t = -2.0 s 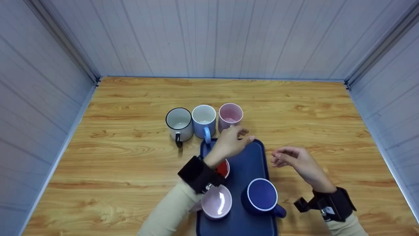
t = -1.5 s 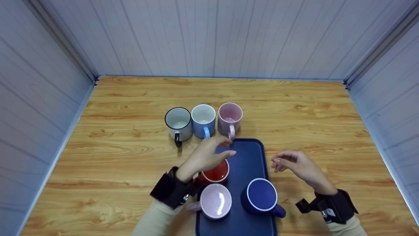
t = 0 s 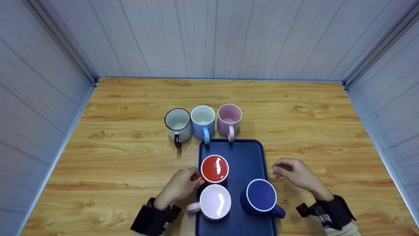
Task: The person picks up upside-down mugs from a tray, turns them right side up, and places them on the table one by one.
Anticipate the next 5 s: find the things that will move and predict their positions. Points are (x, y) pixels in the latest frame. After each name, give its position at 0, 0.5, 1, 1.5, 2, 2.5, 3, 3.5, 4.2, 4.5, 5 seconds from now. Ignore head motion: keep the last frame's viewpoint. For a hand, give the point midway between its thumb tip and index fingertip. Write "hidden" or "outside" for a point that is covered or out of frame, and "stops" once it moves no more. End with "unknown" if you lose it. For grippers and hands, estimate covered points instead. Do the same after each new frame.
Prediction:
red mug with white interior: (215, 172) (215, 171) (219, 168) (218, 166) (216, 165) (214, 162) (216, 157) (225, 154) (244, 153) (248, 153) (250, 149)
left hand: (200, 180) (200, 176) (203, 173) (202, 168) (200, 165) (196, 162) (197, 157) (203, 154) (220, 154) (224, 156) (228, 156)
right hand: (271, 168) (270, 169) (269, 170) (269, 169) (268, 169) (268, 168) (266, 169) (261, 168) (241, 176) (238, 175) (242, 168)

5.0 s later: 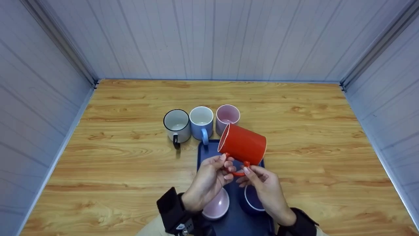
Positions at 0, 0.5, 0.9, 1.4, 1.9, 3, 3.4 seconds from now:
red mug with white interior: (242, 144) (246, 143) (247, 143) (248, 143) (255, 139) (266, 125) (265, 125)
left hand: (226, 155) (231, 157) (233, 159) (238, 162) (235, 157) (197, 147) (189, 151)
right hand: (240, 168) (247, 166) (250, 165) (252, 166) (260, 161) (270, 144) (269, 141)

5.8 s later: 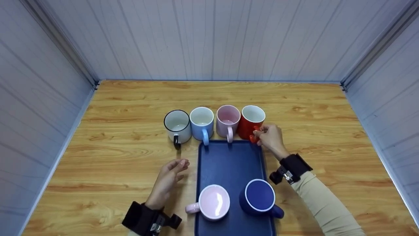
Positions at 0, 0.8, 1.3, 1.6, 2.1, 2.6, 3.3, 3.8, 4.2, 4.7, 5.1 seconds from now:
left hand: (184, 160) (184, 161) (185, 160) (185, 160) (192, 155) (206, 157) (209, 160) (207, 161) (206, 160) stops
right hand: (254, 133) (252, 135) (254, 135) (258, 137) (266, 141) (268, 166) (276, 208) (275, 212) (274, 205) (275, 201) (276, 197)

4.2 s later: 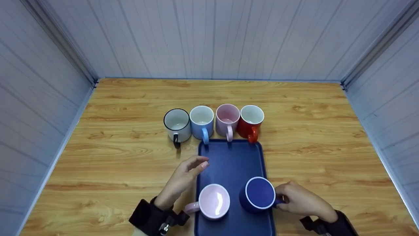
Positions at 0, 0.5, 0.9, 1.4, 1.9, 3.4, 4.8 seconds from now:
dark blue mug: (258, 195) (258, 193) (257, 189) (256, 172) (253, 156) (250, 144) (261, 154)
left hand: (206, 160) (204, 161) (203, 161) (207, 160) (216, 164) (240, 162) (252, 167)
right hand: (274, 204) (275, 201) (276, 197) (270, 186) (264, 177) (253, 167) (289, 161)

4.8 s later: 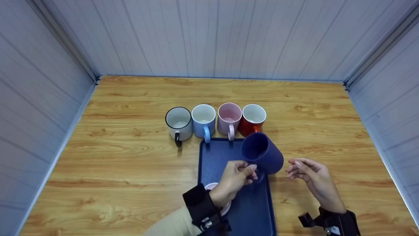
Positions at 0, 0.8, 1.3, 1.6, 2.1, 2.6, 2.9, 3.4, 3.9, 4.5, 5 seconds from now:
dark blue mug: (263, 153) (273, 151) (278, 146) (278, 144) (278, 139) (277, 133) (276, 132) (276, 127) (277, 122) stops
left hand: (254, 167) (266, 159) (271, 152) (271, 149) (271, 145) (272, 143) (272, 143) (273, 139) (272, 133) (276, 132) (283, 132)

